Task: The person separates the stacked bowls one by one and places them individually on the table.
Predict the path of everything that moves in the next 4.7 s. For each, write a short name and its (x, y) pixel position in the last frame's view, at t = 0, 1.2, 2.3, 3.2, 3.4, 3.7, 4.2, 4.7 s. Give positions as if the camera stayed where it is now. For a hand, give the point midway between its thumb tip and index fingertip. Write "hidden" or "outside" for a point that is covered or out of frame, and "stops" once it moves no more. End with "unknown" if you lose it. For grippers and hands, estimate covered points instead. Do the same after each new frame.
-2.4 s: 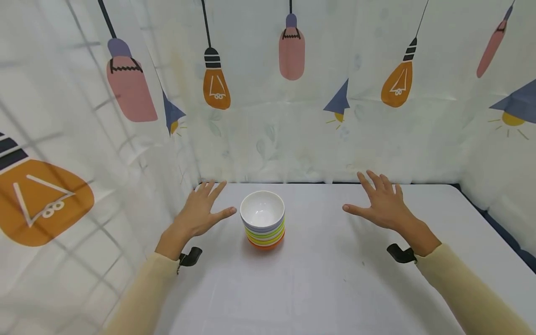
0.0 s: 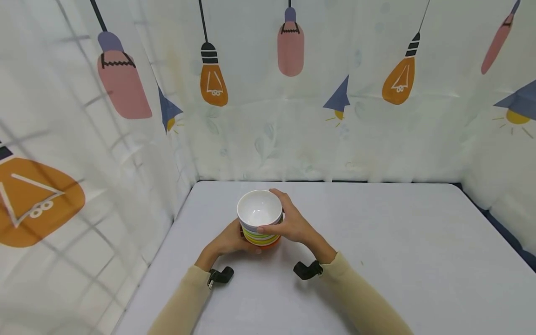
white bowl: (259, 208) (262, 205) (286, 191) (318, 178) (328, 175) (342, 172) (360, 178) (372, 190)
right hand: (255, 210) (256, 208) (282, 193) (313, 181) (324, 178) (339, 175) (355, 181) (368, 191)

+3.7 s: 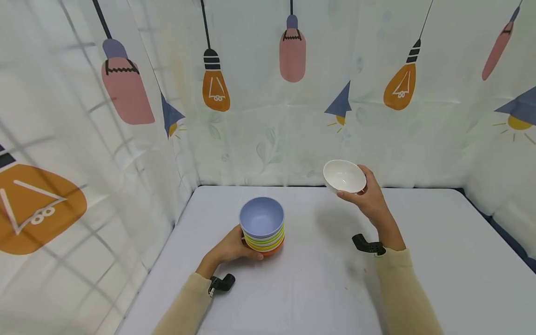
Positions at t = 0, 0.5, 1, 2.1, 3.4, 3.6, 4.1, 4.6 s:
white bowl: (344, 177) (361, 183) (374, 195) (384, 198) (389, 192) stops
right hand: (341, 180) (357, 186) (370, 196) (383, 200) (387, 193) (387, 193) (388, 194) (396, 194)

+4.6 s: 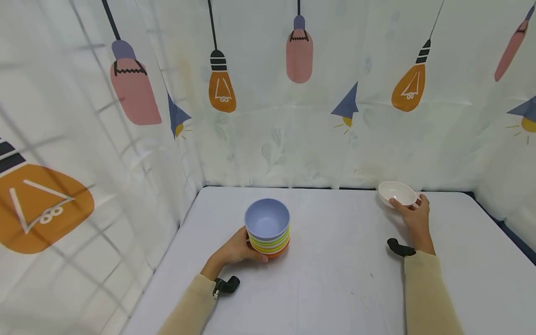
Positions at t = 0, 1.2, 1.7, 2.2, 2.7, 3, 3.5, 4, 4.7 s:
blue bowl: (267, 219) (267, 219) (267, 219) (267, 218) (267, 217) (267, 217) (274, 210) (298, 192) (345, 177)
right hand: (404, 197) (320, 182) (273, 217) (264, 220) (263, 220) (263, 220) (269, 212) (294, 194) (343, 178)

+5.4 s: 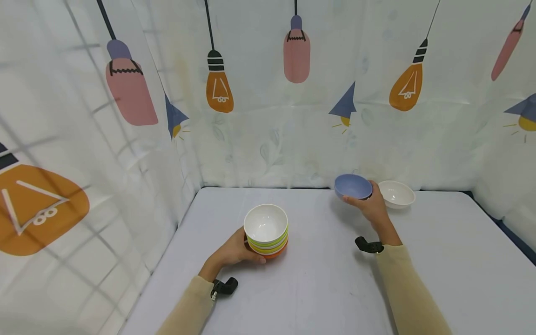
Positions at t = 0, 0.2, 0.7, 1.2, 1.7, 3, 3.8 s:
right hand: (351, 189) (351, 192) (352, 197) (353, 197) (355, 196) (356, 197) (358, 181)

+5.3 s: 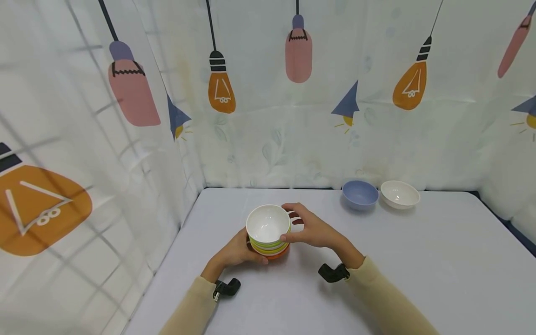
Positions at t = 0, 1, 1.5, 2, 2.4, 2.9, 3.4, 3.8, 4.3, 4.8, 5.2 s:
white bowl: (268, 224) (268, 224) (267, 224) (268, 223) (269, 220) (273, 215) (279, 209) (286, 203) (296, 197) (304, 195) (310, 198)
right hand: (273, 223) (264, 225) (263, 227) (261, 227) (263, 223) (269, 217) (275, 211) (281, 205) (291, 198) (298, 197) (302, 200)

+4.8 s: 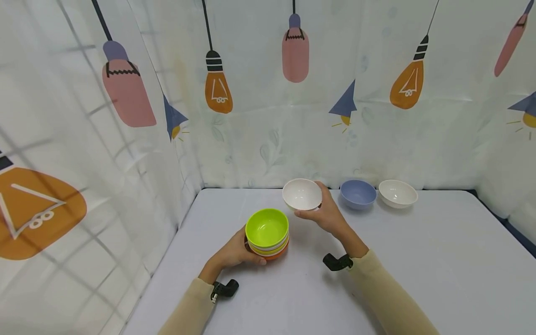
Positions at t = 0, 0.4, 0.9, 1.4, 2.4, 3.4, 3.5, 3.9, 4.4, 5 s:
white bowl: (301, 195) (308, 198) (313, 203) (316, 204) (317, 197) stops
right hand: (296, 197) (300, 200) (307, 205) (310, 206) (312, 200) (313, 198) (314, 198) (314, 198) (314, 199) (321, 202)

